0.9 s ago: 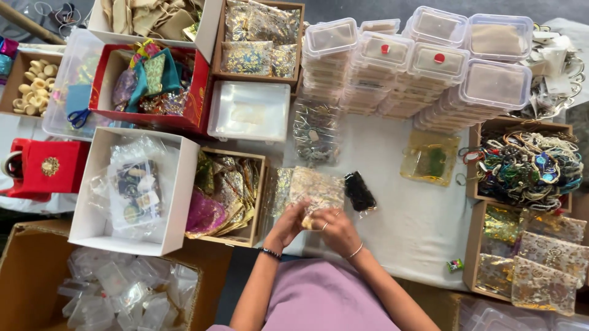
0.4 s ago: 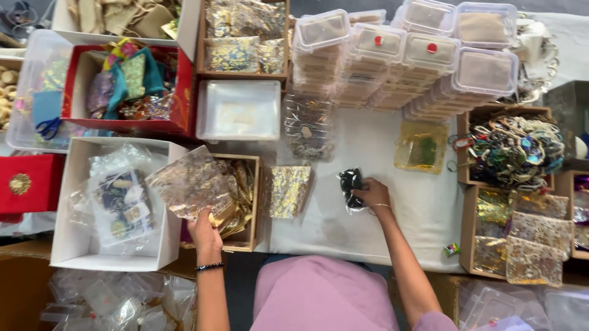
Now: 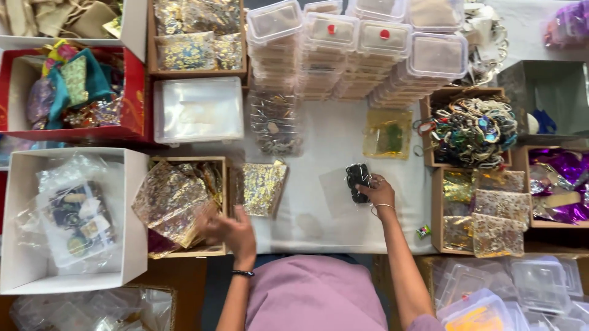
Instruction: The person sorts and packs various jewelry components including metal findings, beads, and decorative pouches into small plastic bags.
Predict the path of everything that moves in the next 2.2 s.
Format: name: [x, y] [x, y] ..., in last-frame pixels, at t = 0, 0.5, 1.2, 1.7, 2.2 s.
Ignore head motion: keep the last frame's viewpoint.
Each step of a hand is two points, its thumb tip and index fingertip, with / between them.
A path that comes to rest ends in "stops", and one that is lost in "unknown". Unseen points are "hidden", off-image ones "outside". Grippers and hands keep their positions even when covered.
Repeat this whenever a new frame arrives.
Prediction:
clear plastic bag of black beads: [357, 183] [368, 183] [363, 160] [355, 161] [354, 159]
left hand: [240, 205]/[207, 203] [326, 181]/[348, 169] [345, 186]/[347, 185] [331, 187]/[337, 175] [337, 170]/[336, 169]
right hand: [358, 186]/[368, 175] [355, 214]/[352, 206] [387, 184]/[383, 180] [379, 186]/[371, 175] [373, 170]/[372, 167]

